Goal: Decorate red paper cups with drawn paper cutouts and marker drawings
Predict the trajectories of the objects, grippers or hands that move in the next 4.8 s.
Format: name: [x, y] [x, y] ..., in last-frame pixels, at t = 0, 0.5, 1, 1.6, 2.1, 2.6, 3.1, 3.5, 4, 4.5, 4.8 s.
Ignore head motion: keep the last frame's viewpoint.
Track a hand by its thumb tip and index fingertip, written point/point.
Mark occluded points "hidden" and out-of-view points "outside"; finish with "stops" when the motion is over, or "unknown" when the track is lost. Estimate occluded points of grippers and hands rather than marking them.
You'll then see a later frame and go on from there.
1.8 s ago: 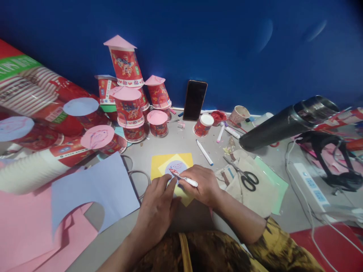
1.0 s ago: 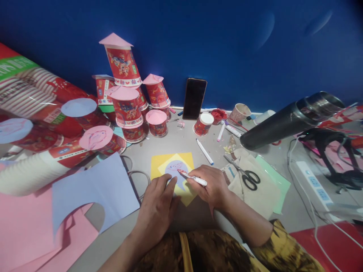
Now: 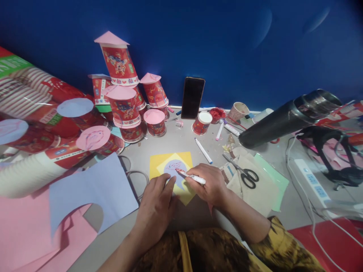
light blue paper circle with drawing: [175, 171] [175, 170] [176, 172] [175, 169] [177, 168] [178, 168] [178, 169] [187, 164] [185, 163] [174, 157] [175, 157]
white marker with red tip: [192, 177] [198, 171] [198, 164] [192, 163] [191, 163] [192, 162] [196, 166] [211, 166] [217, 154] [206, 140] [205, 144]
left hand: [172, 192]/[177, 179] [173, 192]/[177, 179] [174, 181]/[165, 165] [174, 177]/[163, 157] [176, 179]/[168, 162] [176, 177]/[168, 163] [177, 178]/[169, 159] [192, 178]/[185, 165] [185, 169]/[180, 166] [175, 162]/[172, 159] [177, 162]/[173, 160]
right hand: [186, 177]/[185, 177] [193, 170]/[191, 171] [191, 167]/[187, 162] [186, 172]/[183, 162] [185, 173]/[182, 160] [185, 173]/[182, 158] [188, 172]/[185, 158] [197, 170]/[197, 156] [215, 149]/[206, 147] [213, 142]/[209, 140] [211, 143]/[208, 142]

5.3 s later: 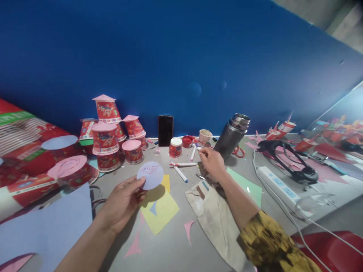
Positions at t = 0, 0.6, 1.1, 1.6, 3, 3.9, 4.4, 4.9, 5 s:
light blue paper circle with drawing: [150, 175] [156, 180] [144, 178] [136, 175] [140, 180] [141, 182] stops
black-handled scissors: [203, 179] [217, 186] [188, 173] [172, 196] [170, 199] [175, 202] stops
left hand: [149, 179]/[147, 180] [154, 180]/[151, 184] [141, 176]/[145, 173] [132, 174]/[134, 173] [137, 179]/[135, 183] [142, 181]/[148, 180] [144, 181]/[150, 179] [143, 180]/[148, 181] [142, 180]/[146, 181]
right hand: [201, 154]/[197, 155] [224, 191]/[224, 189] [188, 189]/[187, 184] [168, 218]/[173, 208] [165, 220]/[175, 210] stops

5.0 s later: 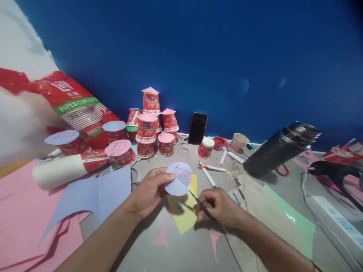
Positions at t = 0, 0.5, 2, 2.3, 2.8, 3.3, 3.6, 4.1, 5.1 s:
light blue paper circle with drawing: [178, 178] [176, 167] [193, 184] [193, 184] [194, 187] [192, 181] [194, 181] [199, 191] [200, 203]
black-handled scissors: [203, 206] [231, 196] [251, 208] stops
left hand: [180, 176]/[181, 177] [179, 171]/[175, 176] [194, 193]/[191, 194] [196, 192]/[194, 191] [194, 193]/[192, 192] [197, 188]/[191, 186] [199, 193]/[190, 182] [200, 203]/[190, 183] [201, 203]/[196, 184]
right hand: [191, 220]/[202, 214] [233, 207]/[237, 208] [202, 194]/[208, 192] [199, 197]/[207, 196] [205, 194]/[210, 197] [194, 195]/[203, 197] [193, 196]/[195, 196] [210, 174]/[208, 190] [197, 209]/[201, 206]

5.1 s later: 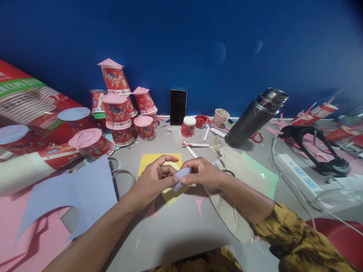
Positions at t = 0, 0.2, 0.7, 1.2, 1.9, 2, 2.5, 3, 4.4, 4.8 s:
light blue paper circle with drawing: [181, 178] [182, 169] [181, 169] [179, 176] [179, 168] [180, 167] [177, 171] [176, 170] [170, 177] [170, 177]
left hand: [182, 177]/[178, 162] [179, 174]/[177, 169] [180, 171]/[175, 176] [181, 173]/[175, 178] [171, 157]/[171, 169] [170, 156]/[168, 170] [173, 165]/[167, 169] [165, 165]/[165, 168] [169, 184]/[171, 177] [169, 185]/[174, 178]
right hand: [178, 183]/[184, 180] [180, 172]/[185, 171] [176, 174]/[182, 174] [178, 169]/[183, 174] [184, 158]/[188, 164] [185, 156]/[188, 162] [178, 161]/[183, 164] [178, 173]/[184, 179] [223, 148]/[223, 153] [217, 146]/[216, 149]

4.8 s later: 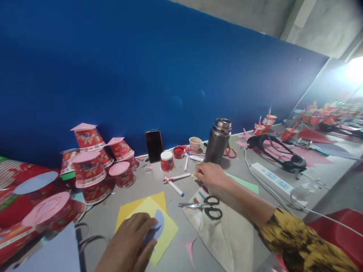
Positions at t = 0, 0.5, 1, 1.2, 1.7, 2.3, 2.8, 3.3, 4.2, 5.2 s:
white glue stick: [197, 158] [197, 158] [197, 158] [197, 158] [197, 158] [197, 158] [197, 158] [188, 171] [159, 210] [159, 207]
left hand: [154, 237]/[159, 226] [154, 239]/[158, 232] [154, 238]/[158, 233] [155, 238]/[160, 230] [154, 238]/[160, 231] [155, 237]/[160, 229] [156, 237]/[159, 229] [157, 237]/[159, 234] [151, 226]/[151, 214] [150, 228]/[148, 212]
right hand: [198, 174]/[199, 177] [196, 176]/[198, 179] [199, 174]/[201, 179] [195, 174]/[195, 177] [193, 173]/[193, 175] [211, 179]/[212, 183] [207, 171]/[208, 174] unknown

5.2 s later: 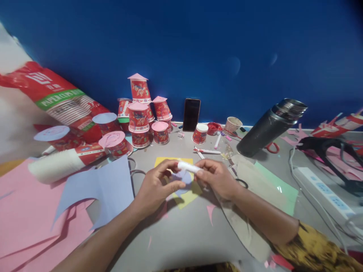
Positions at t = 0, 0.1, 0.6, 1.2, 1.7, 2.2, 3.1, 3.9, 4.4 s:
white glue stick: [190, 168] [198, 155] [198, 169] [195, 172] [190, 174] [196, 167] [195, 174] [192, 167] [199, 155]
left hand: [184, 180]/[182, 168] [180, 177]/[179, 163] [179, 181]/[181, 172] [178, 185]/[184, 184] [178, 188]/[185, 188] [178, 188]/[185, 188] [178, 188]/[185, 188] [177, 187]/[184, 188] [178, 186]/[186, 182]
right hand: [194, 172]/[194, 173] [201, 160]/[201, 163] [200, 169]/[199, 170] [193, 175]/[193, 171] [186, 177]/[188, 174] [190, 170]/[190, 168] [189, 177]/[191, 174] [188, 171]/[190, 169] [203, 160]/[199, 155]

